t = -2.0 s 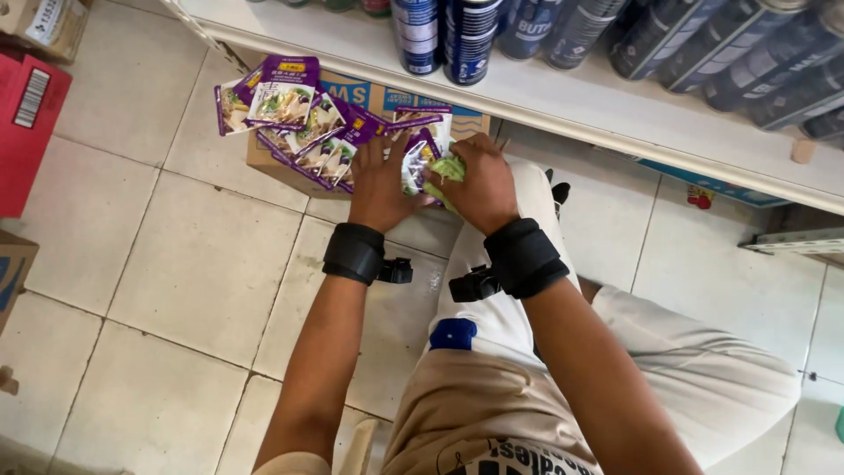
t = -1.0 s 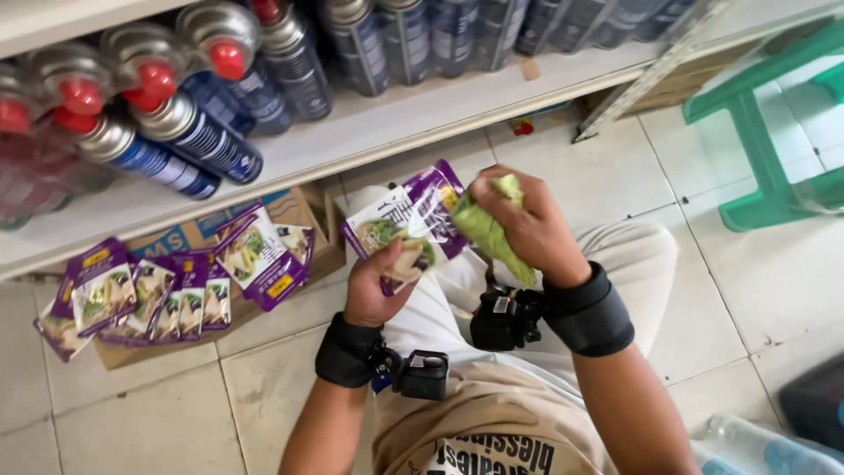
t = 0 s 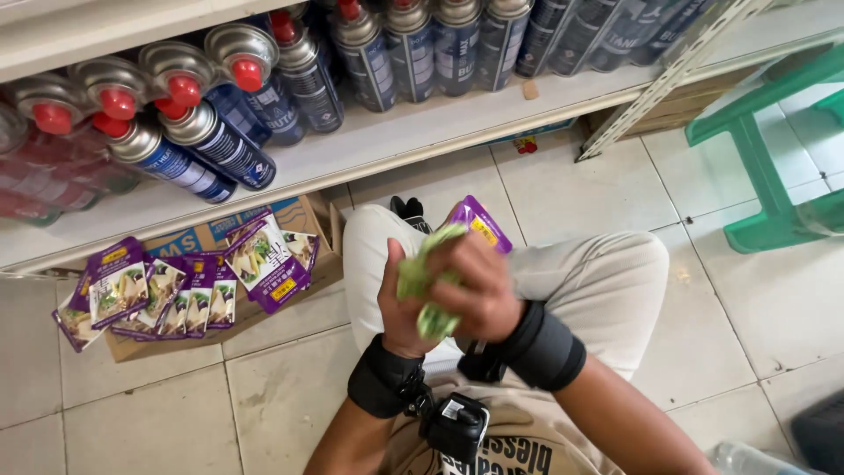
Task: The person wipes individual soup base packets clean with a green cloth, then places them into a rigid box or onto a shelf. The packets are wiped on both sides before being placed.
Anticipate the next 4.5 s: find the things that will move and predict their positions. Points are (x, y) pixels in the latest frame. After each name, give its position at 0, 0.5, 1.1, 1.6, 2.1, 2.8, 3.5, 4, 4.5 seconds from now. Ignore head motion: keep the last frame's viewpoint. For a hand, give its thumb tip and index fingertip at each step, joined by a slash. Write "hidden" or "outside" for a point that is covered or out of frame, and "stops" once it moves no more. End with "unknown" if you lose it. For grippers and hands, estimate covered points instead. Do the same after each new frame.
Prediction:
green cloth: (430, 277) (413, 271) (424, 272) (439, 259) (462, 235) (412, 318) (392, 323) (381, 308) (389, 319)
purple soup base packet: (468, 235) (445, 246) (428, 256) (424, 286) (423, 285) (406, 250) (444, 240) (438, 240) (414, 241)
left hand: (393, 249)/(453, 238) (360, 251)/(424, 250) (349, 239)/(447, 217) (370, 248)/(452, 225) (376, 253)/(419, 224) (358, 241)/(419, 233) (386, 246)/(438, 246) (370, 243)/(415, 247) (351, 242)/(419, 231)
right hand: (426, 305)/(429, 284) (406, 290)/(422, 281) (421, 290)/(428, 273) (425, 275)/(436, 260) (439, 231)/(448, 215) (402, 330)/(399, 302) (392, 311)/(397, 301) (388, 304)/(384, 291) (385, 315)/(380, 302)

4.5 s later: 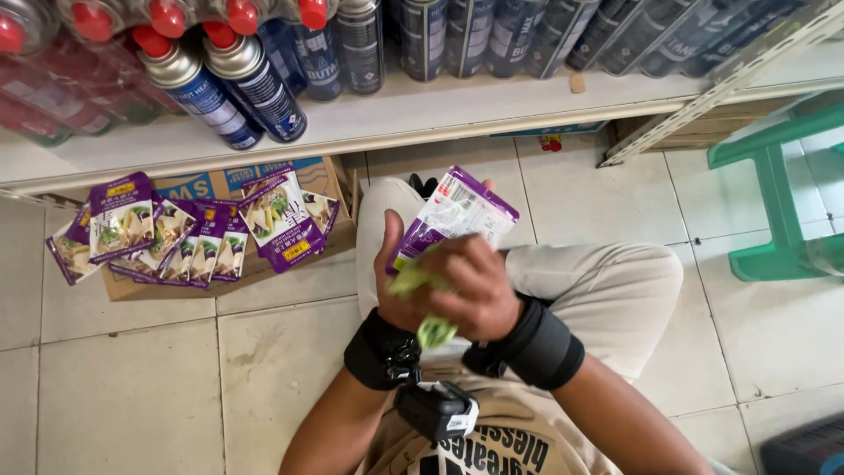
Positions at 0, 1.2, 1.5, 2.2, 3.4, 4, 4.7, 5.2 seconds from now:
green cloth: (425, 298) (471, 229) (423, 270) (431, 277) (618, 137) hidden outside (530, 192)
purple soup base packet: (455, 222) (451, 268) (494, 247) (478, 225) (480, 197) hidden outside outside
left hand: (388, 214)/(463, 212) (418, 218)/(469, 217) (413, 223)/(464, 217) (405, 200)/(496, 200) (412, 252)/(407, 146) unknown
right hand: (419, 293)/(419, 280) (443, 249)/(454, 234) (428, 268)/(427, 244) (436, 278)/(441, 259) (548, 134)/(564, 105) unknown

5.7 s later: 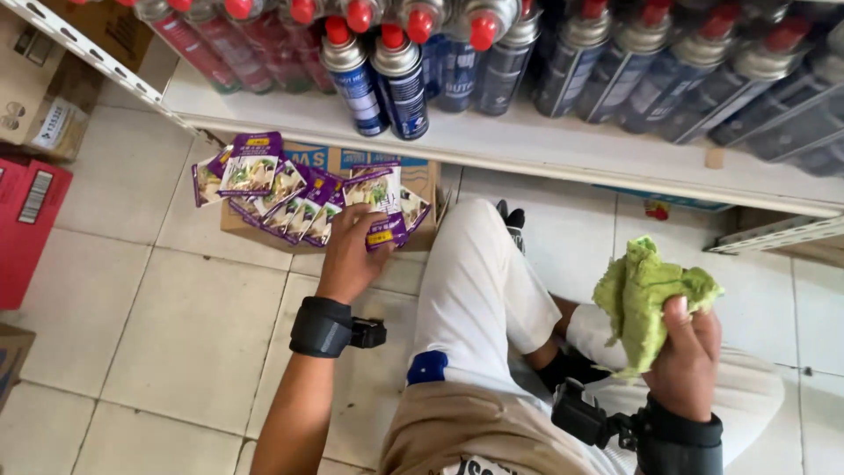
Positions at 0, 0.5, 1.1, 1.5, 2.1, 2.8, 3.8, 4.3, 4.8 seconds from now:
green cloth: (646, 301) (646, 326) (561, 278) (536, 278) (537, 263) (546, 261) (504, 300) (582, 257) (589, 241)
purple soup base packet: (376, 206) (383, 190) (626, 259) (609, 257) (620, 253) (566, 288) (569, 251) (532, 283) (534, 280)
left hand: (392, 244)/(385, 213) (372, 215)/(375, 203) (506, 243)/(551, 247) (509, 239)/(568, 251) (504, 231)/(572, 236) (482, 223)/(579, 232) (453, 231)/(548, 232) (458, 232)/(553, 233) (462, 239)/(529, 228)
right hand: (678, 297)/(659, 279) (674, 310)/(659, 296) (539, 300)/(570, 280) (525, 303)/(543, 281) (528, 287)/(535, 269) (544, 279)/(554, 259) (539, 308)/(541, 283) (577, 277)/(586, 251) (588, 263)/(599, 236)

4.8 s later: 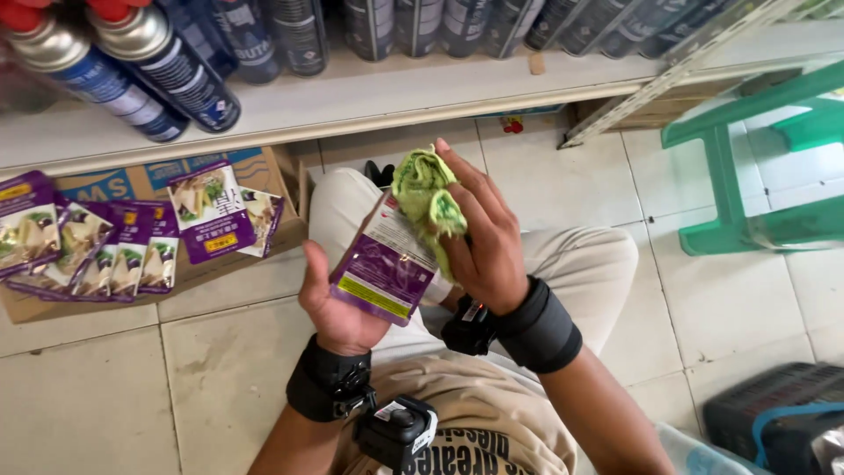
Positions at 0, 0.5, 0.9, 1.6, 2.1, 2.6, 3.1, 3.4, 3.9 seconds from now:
green cloth: (429, 201) (404, 201) (472, 217) (373, 292) (354, 303) (345, 303) (377, 222) (368, 250) (474, 151)
purple soup base packet: (392, 260) (387, 269) (417, 235) (412, 230) (401, 228) (395, 226) (396, 280) (383, 300) (331, 180)
left hand: (301, 243)/(375, 200) (346, 271)/(390, 210) (387, 228)/(377, 205) (357, 225)/(409, 189) (350, 222)/(399, 185) (354, 228)/(394, 191) (349, 226)/(394, 197) (321, 256)/(391, 206) (305, 153)/(355, 62)
right hand: (435, 224)/(437, 193) (420, 240)/(422, 200) (462, 231)/(471, 185) (393, 308)/(379, 276) (389, 307)/(373, 281) (386, 315)/(357, 281) (396, 257)/(376, 217) (391, 270)/(372, 248) (481, 180)/(459, 2)

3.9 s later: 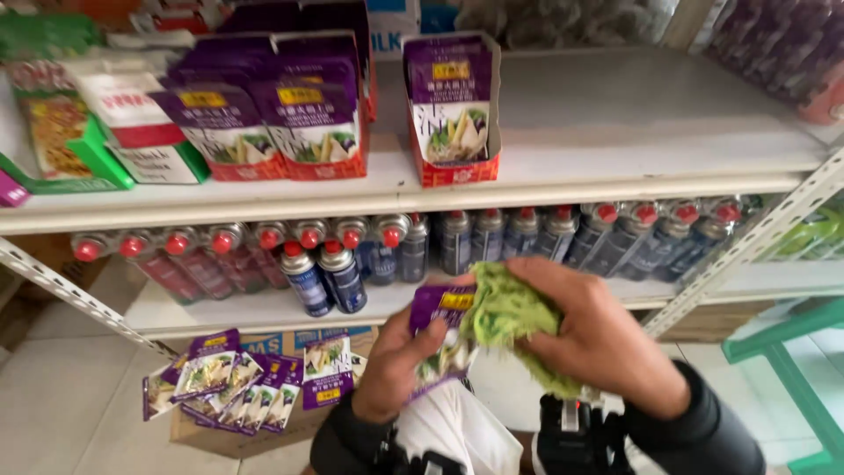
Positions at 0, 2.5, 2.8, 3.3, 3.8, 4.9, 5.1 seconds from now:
green cloth: (514, 319) (536, 391) (494, 388) (482, 405) (484, 425) (462, 373) (472, 385)
left hand: (437, 317)/(461, 282) (498, 234)/(472, 221) (482, 399)/(484, 374) (463, 405)/(468, 381) (475, 431)/(475, 391) (457, 373)/(464, 367) (472, 386)/(483, 378)
right hand: (519, 334)/(506, 265) (559, 391)/(534, 371) (495, 415)/(521, 358) (491, 426)/(517, 369) (520, 402)/(520, 393) (502, 406)/(508, 388) (488, 409)/(490, 355)

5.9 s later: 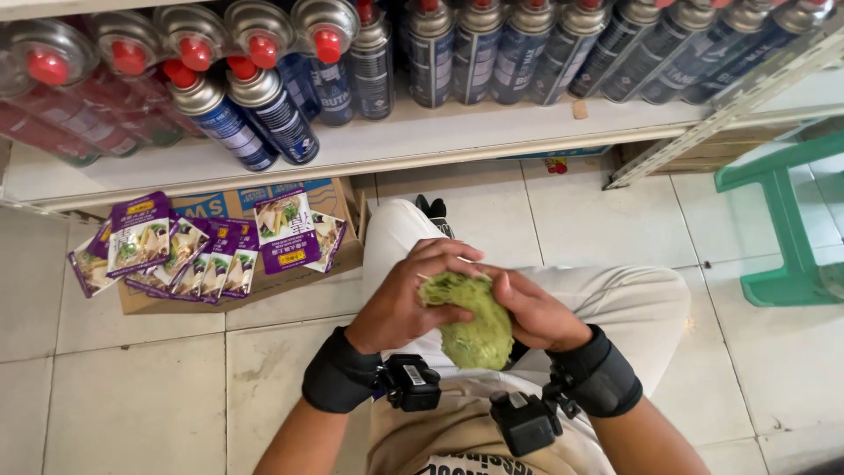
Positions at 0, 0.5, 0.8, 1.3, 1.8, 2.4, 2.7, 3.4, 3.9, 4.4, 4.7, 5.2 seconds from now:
green cloth: (470, 318) (528, 286) (550, 285) (555, 291) (528, 274) (510, 220) (474, 248) (503, 218) (494, 222) (484, 236) (490, 216) (468, 229)
purple soup base packet: (286, 230) (286, 230) (285, 225) (241, 212) (467, 269) (459, 258) (483, 253) (465, 275) (458, 270) (462, 279) (460, 273) (438, 264)
left hand: (473, 322)/(477, 275) (332, 267)/(317, 224) (300, 268)/(293, 216) (226, 222)/(224, 221) (432, 277)/(459, 251) (431, 240)/(466, 206) (412, 241)/(471, 257) (410, 250)/(468, 248) (412, 239)/(464, 235) (433, 250)/(465, 247) (426, 250)/(462, 244) (408, 250)/(443, 236)
right hand: (500, 278)/(458, 273) (577, 242)/(510, 248) (596, 253)/(537, 246) (600, 259)/(541, 253) (532, 274)/(535, 264) (509, 237)/(526, 232) (470, 280)/(489, 257) (498, 245)/(513, 228) (488, 253)/(501, 234) (480, 269)/(492, 243) (486, 250)/(498, 231) (471, 264)/(480, 243)

